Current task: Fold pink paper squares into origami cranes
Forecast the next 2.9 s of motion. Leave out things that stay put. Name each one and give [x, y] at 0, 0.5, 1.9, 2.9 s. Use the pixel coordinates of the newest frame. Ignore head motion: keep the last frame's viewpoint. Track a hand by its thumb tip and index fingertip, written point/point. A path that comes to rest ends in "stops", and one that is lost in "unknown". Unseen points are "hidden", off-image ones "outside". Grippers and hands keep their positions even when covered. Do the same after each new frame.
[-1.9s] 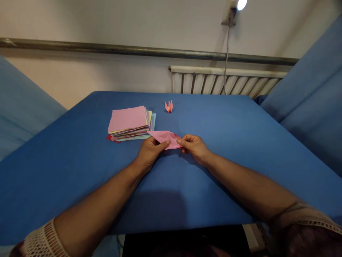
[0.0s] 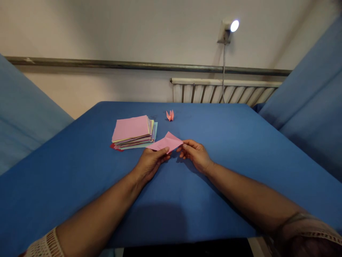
partly folded pink paper: [167, 143] [168, 144] [172, 150] [177, 154]
left hand: [172, 149]/[170, 144] [173, 149]/[171, 144] [176, 153]/[176, 146] [174, 149]/[176, 149]
right hand: [182, 145]/[180, 145] [180, 147]/[179, 147] [179, 148]/[179, 149] [177, 151]/[181, 151]

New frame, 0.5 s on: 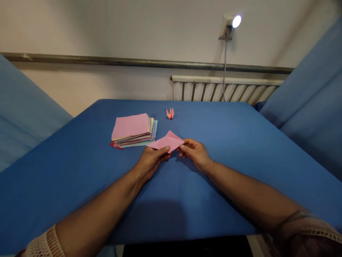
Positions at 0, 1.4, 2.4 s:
partly folded pink paper: [168, 142] [172, 148] [177, 153]
left hand: [172, 148]/[171, 142] [176, 151]/[176, 145] [174, 148]/[176, 147]

